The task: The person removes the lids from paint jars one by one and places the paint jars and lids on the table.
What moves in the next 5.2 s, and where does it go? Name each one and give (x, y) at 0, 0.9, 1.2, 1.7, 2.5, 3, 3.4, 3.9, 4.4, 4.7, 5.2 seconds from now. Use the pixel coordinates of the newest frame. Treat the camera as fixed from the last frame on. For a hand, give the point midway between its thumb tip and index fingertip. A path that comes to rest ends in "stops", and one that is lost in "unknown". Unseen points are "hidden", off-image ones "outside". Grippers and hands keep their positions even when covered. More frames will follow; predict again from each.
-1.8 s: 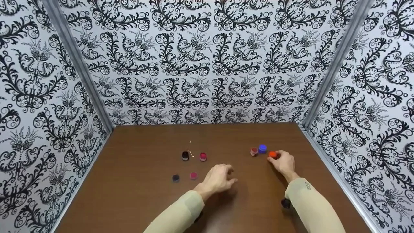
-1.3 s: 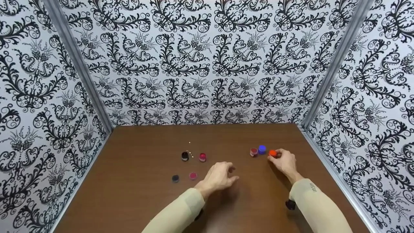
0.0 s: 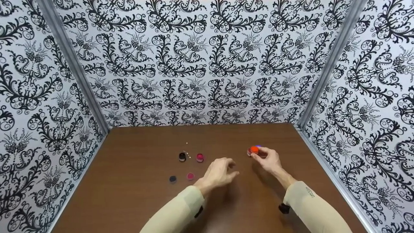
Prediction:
orange paint jar: (254, 151) (245, 156) (243, 157) (239, 160) (236, 160) (234, 158) stops
orange jar lid: (254, 149) (245, 153) (242, 155) (238, 158) (235, 158) (233, 156) stops
left hand: (238, 172) (240, 162) (240, 158) (241, 161) (239, 161) (236, 159) (236, 158) (236, 158) (236, 158) (236, 158) (237, 154)
right hand: (254, 154) (244, 159) (243, 161) (238, 164) (234, 164) (233, 161) stops

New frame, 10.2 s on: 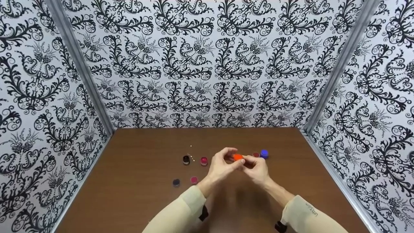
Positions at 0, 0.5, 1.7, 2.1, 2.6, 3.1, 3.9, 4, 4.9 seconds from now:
orange paint jar: (238, 159) (239, 160) (239, 160) (238, 160) (237, 160) (237, 158) (237, 153) (237, 152) (232, 150)
orange jar lid: (237, 157) (238, 158) (238, 157) (237, 158) (236, 157) (236, 156) (229, 155) (228, 155) (220, 165)
left hand: (242, 158) (242, 160) (242, 160) (240, 161) (240, 161) (240, 159) (233, 157) (232, 157) (223, 168)
right hand: (238, 164) (238, 164) (239, 164) (238, 164) (237, 164) (237, 163) (237, 157) (236, 156) (232, 152)

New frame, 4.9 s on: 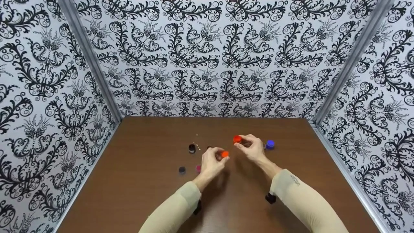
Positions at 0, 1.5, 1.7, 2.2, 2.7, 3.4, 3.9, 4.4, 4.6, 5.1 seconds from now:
orange paint jar: (237, 140) (224, 146) stops
orange jar lid: (225, 154) (216, 165) (216, 165) (218, 166) (218, 166) hidden hidden hidden hidden hidden
left hand: (228, 157) (217, 168) (217, 169) (217, 169) (217, 170) (219, 166) (227, 163) (232, 164) (233, 165) (238, 166)
right hand: (237, 142) (225, 149) (225, 150) (225, 152) (225, 152) (229, 145) (237, 142) (252, 144) (258, 144) (264, 149)

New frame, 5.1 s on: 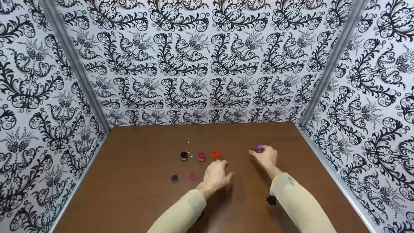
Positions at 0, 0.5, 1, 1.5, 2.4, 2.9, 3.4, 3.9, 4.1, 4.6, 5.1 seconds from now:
dark red paint jar with lid: (252, 150) (253, 151) (252, 150) (252, 150) (249, 147) (244, 148) (236, 152) (233, 155) (232, 156) (231, 160) (228, 158)
left hand: (231, 171) (233, 174) (233, 174) (233, 174) (233, 164) (234, 155) (232, 148) (235, 153) (237, 156) (236, 161) (233, 161)
right hand: (255, 153) (252, 155) (252, 153) (253, 154) (249, 151) (244, 152) (235, 157) (232, 160) (232, 161) (231, 165) (228, 164)

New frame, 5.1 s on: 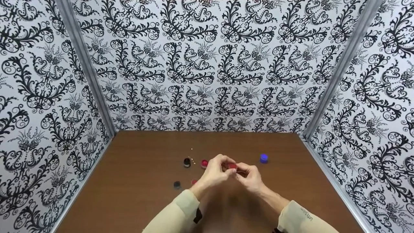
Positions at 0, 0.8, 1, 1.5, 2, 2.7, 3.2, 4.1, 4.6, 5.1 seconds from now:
left hand: (236, 170) (239, 163) (240, 162) (238, 165) (238, 165) (240, 162) (238, 165) (239, 161) (239, 162) (237, 164)

